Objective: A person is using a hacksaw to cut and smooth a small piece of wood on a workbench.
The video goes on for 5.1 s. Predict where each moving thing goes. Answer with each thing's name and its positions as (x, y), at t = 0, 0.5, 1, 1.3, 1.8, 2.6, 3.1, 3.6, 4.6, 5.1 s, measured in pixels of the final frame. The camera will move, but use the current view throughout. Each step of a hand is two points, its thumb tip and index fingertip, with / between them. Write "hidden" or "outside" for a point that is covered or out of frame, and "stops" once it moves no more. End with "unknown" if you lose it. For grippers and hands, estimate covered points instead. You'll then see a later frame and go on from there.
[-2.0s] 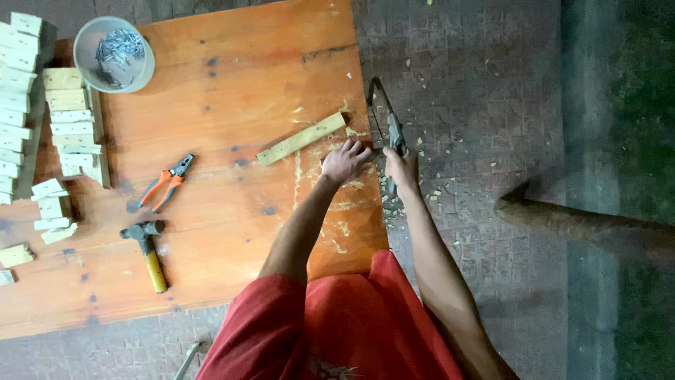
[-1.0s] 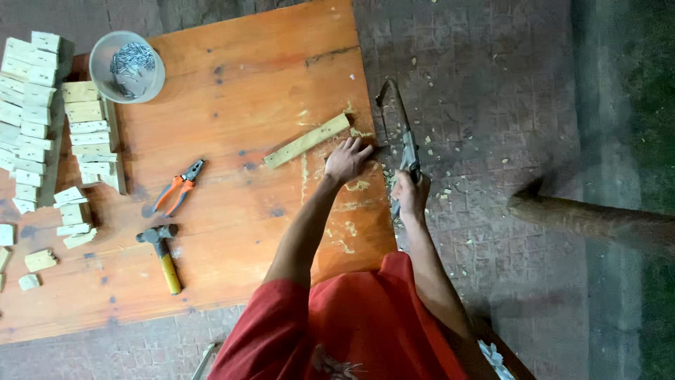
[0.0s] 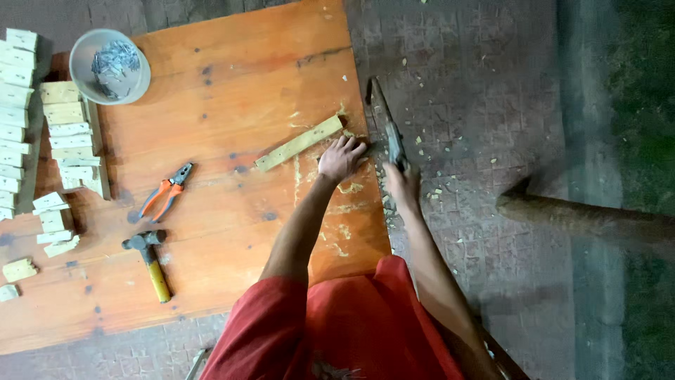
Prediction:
hacksaw with grey handle: (392, 135) (393, 127) (404, 163) (391, 128) (392, 125) (410, 167) (405, 163) (400, 151) (392, 128) (389, 125)
right hand: (384, 162)/(390, 177) (385, 155)/(385, 164) (394, 192)/(399, 216) (383, 146)/(385, 159) (385, 145)/(385, 158) (402, 199)/(410, 220) (396, 190)/(403, 206) (392, 169)/(396, 194) (384, 153)/(385, 166) (381, 157)/(382, 170)

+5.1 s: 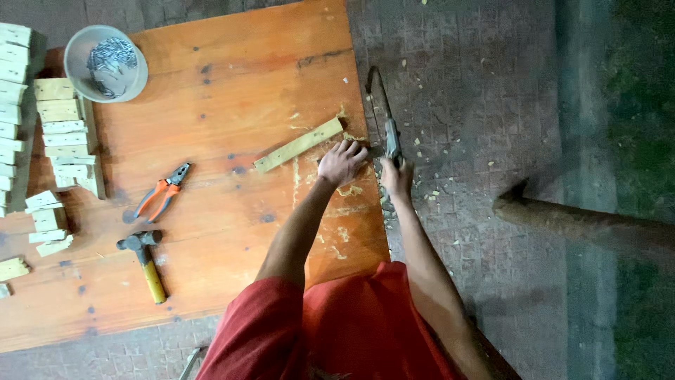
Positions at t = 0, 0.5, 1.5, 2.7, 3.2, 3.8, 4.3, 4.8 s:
hacksaw with grey handle: (390, 129) (403, 169) (413, 170) (405, 142) (411, 132) (414, 156) (410, 176) (411, 185)
right hand: (381, 161)/(382, 174) (391, 199)/(394, 222) (402, 201)/(405, 220) (391, 170)/(392, 187) (404, 156)/(410, 171) (406, 186)/(412, 202) (400, 212)/(407, 232) (403, 226)/(410, 251)

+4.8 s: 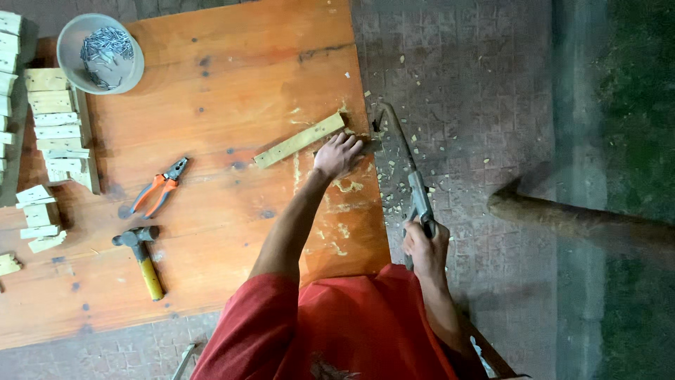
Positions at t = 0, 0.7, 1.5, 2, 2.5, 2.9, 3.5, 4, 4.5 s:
hacksaw with grey handle: (415, 182) (414, 183) (429, 187) (419, 181) (394, 134) (401, 144) (414, 171) (417, 180) (402, 148)
right hand: (405, 222)/(412, 247) (407, 225)/(414, 250) (419, 229)/(427, 254) (409, 219)/(418, 240) (387, 161)/(391, 173) (392, 168)/(395, 179) (404, 208)/(409, 222) (407, 221)/(415, 243) (390, 171)/(393, 189)

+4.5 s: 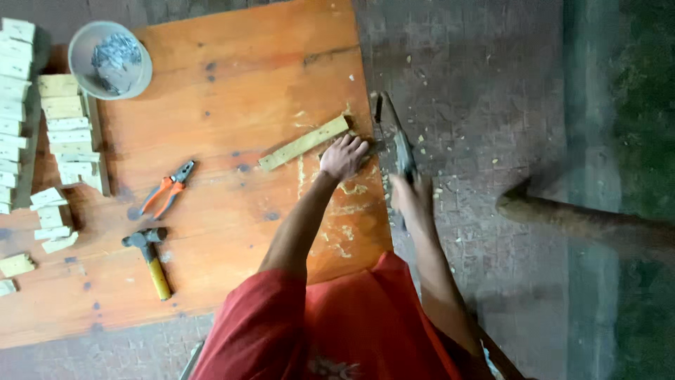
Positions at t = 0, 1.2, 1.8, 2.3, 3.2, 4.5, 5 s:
hacksaw with grey handle: (403, 153) (393, 134) (394, 129) (418, 170) (410, 163) (424, 132) (421, 165)
right hand: (391, 176)/(395, 194) (385, 154)/(389, 167) (386, 145)/(388, 166) (408, 197)/(413, 216) (396, 196)/(402, 211) (421, 151)/(427, 164) (413, 198)/(418, 215)

